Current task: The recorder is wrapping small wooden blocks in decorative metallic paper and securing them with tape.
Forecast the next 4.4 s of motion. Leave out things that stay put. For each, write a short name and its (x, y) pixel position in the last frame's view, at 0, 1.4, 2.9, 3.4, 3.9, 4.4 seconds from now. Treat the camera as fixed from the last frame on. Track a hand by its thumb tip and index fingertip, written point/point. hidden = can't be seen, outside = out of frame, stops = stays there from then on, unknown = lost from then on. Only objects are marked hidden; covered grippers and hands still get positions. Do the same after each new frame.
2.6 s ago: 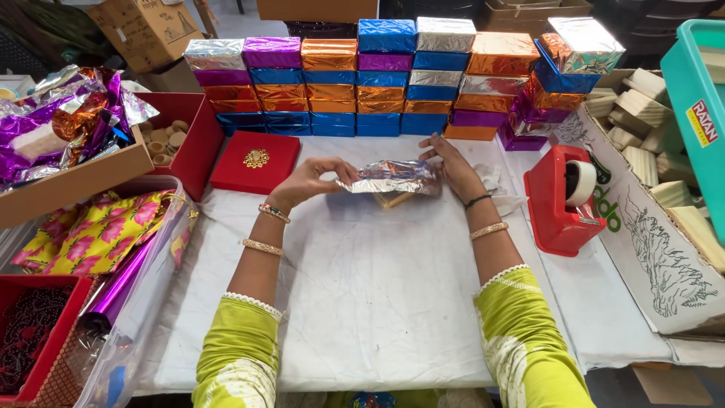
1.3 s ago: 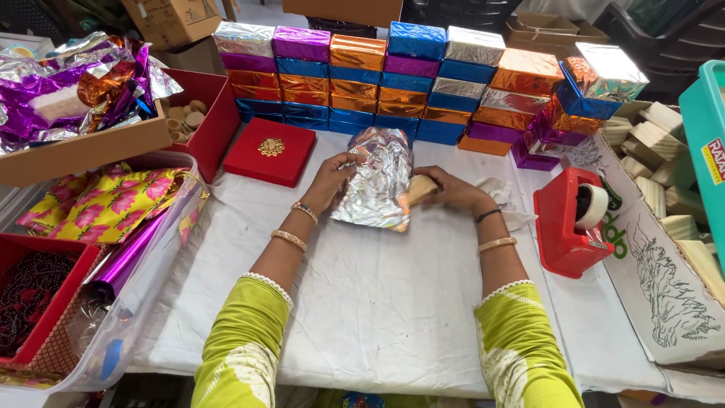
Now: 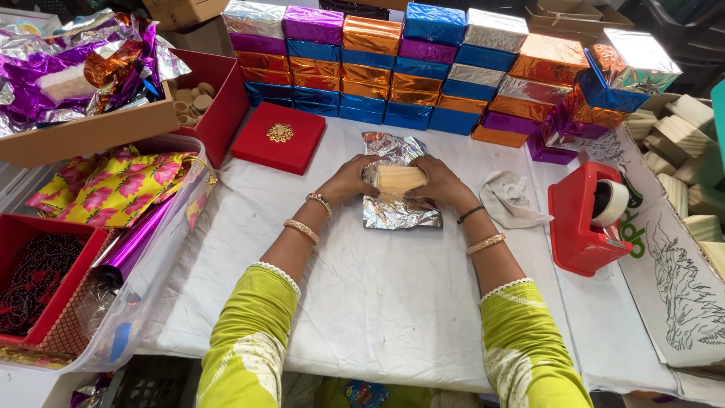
blue and silver foil wrapping sheet: (400, 186) (400, 182) (396, 166) (397, 163) (403, 161) (404, 161)
left hand: (377, 197)/(380, 158) (380, 190)/(380, 164) (382, 164)/(373, 163) (375, 158)/(367, 157) (389, 173)/(393, 162) (397, 185)/(401, 164)
right hand: (408, 198)/(409, 167) (426, 168)/(431, 165) (409, 162)/(417, 161) (411, 160)/(415, 160) (411, 159)/(415, 159) (419, 158)/(417, 155)

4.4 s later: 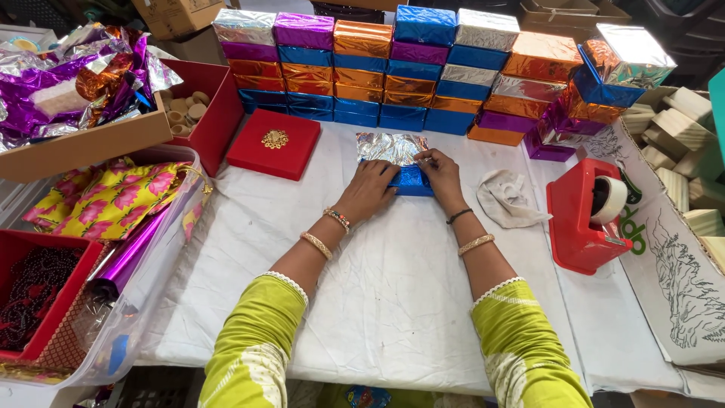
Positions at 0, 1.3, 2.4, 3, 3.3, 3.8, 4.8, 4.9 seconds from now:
blue and silver foil wrapping sheet: (402, 165) (390, 169) (390, 178) (395, 181) (395, 180) (406, 179) (400, 182) (397, 179)
left hand: (395, 190)/(399, 169) (378, 163)/(378, 148) (388, 167)/(380, 167) (387, 184)/(383, 180) (385, 188)/(385, 183) (387, 185)/(387, 185) (388, 174)/(389, 172) (386, 168)/(389, 167)
right hand: (418, 162)/(415, 159) (399, 200)/(397, 168) (396, 205)/(399, 164) (398, 203)/(410, 167) (399, 197)/(414, 169) (416, 193)/(413, 158) (409, 186)/(420, 178) (407, 194)/(412, 184)

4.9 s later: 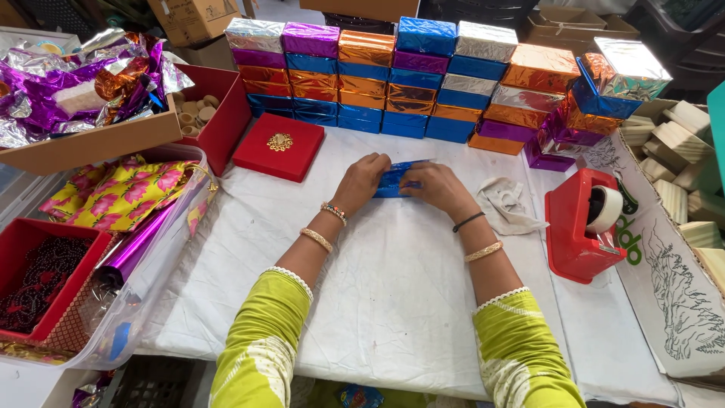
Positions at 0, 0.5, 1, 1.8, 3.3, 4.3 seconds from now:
blue and silver foil wrapping sheet: (394, 180) (396, 165) stops
left hand: (383, 169)/(386, 168) (397, 191)/(395, 171) stops
right hand: (403, 194)/(408, 185) (400, 195)/(397, 171) (398, 195)/(396, 168) (463, 179)/(472, 162) (625, 235)/(622, 236) (624, 240)/(629, 241)

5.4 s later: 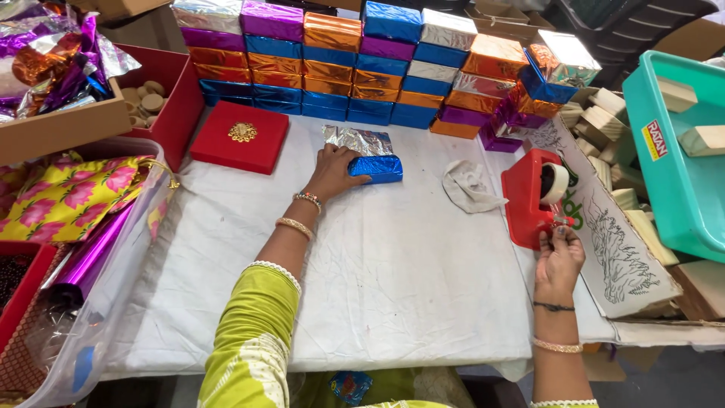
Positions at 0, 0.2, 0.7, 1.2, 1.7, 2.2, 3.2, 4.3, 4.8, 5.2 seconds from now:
left hand: (369, 182)/(360, 157) (369, 182)/(360, 157) (371, 182)/(362, 157) (371, 186)/(363, 160) (372, 188)/(364, 159) (372, 189)/(363, 161) (372, 189)/(362, 163) (374, 190)/(365, 164) (372, 187)/(362, 160) (341, 149)/(324, 124)
right hand: (562, 228)/(564, 229) (563, 227)/(564, 229) (517, 223)/(520, 222) (385, 147)/(387, 144) (369, 157)/(368, 157) (370, 160)/(369, 161) (368, 156)/(371, 162) (373, 177)/(375, 166) (382, 181)/(379, 149) (377, 190)/(371, 160)

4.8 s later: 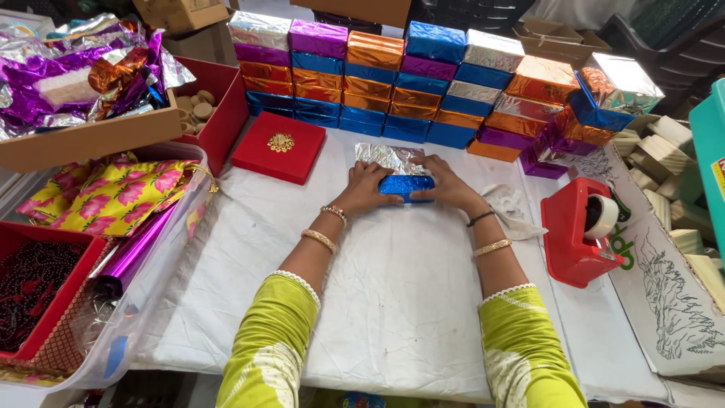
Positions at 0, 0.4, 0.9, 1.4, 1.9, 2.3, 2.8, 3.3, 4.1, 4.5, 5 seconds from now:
left hand: (400, 202)/(393, 173) (373, 161)/(358, 137) (370, 151)/(373, 145) (369, 170)/(375, 165) (361, 170)/(359, 165) (366, 180)/(365, 172) (369, 181)/(366, 176) (359, 183)/(369, 177) (389, 186)/(386, 166) (384, 200)/(394, 181) (387, 201)/(394, 194)
right hand: (410, 196)/(410, 164) (405, 204)/(401, 174) (411, 159)/(422, 138) (407, 175)/(406, 153) (410, 169)/(409, 162) (416, 171)/(411, 165) (412, 191)/(409, 174) (412, 197)/(411, 183) (412, 194)/(415, 184) stops

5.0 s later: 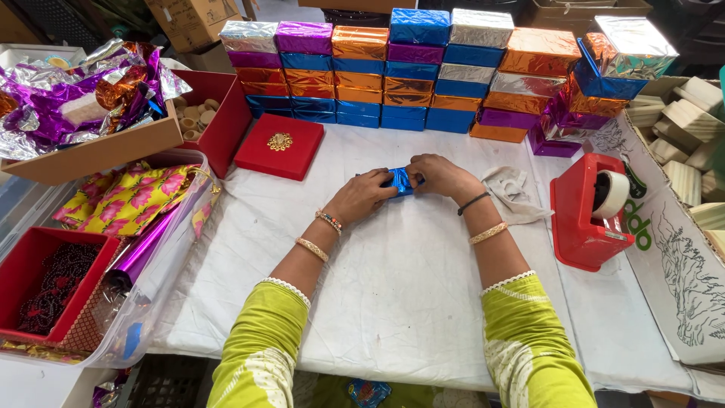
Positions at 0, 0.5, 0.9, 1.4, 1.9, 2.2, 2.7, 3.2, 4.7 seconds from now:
blue and silver foil wrapping sheet: (399, 181) (396, 180) (402, 181) (405, 181) (404, 181) (403, 182) (393, 182) (394, 150) (404, 163)
left hand: (387, 199)/(393, 192) (385, 200)/(394, 193) (384, 203)/(394, 195) (383, 205)/(392, 196) (384, 202)/(387, 197) (381, 204)/(380, 202) (389, 178)/(387, 157) (401, 161)/(383, 140) (403, 161)/(396, 141)
right hand: (413, 192)/(417, 185) (405, 193)/(419, 182) (413, 187)/(421, 175) (427, 178)/(430, 173) (421, 161)/(422, 152) (421, 164)/(419, 156) (420, 164)/(417, 159) (433, 134)/(420, 143) (406, 165)/(406, 144)

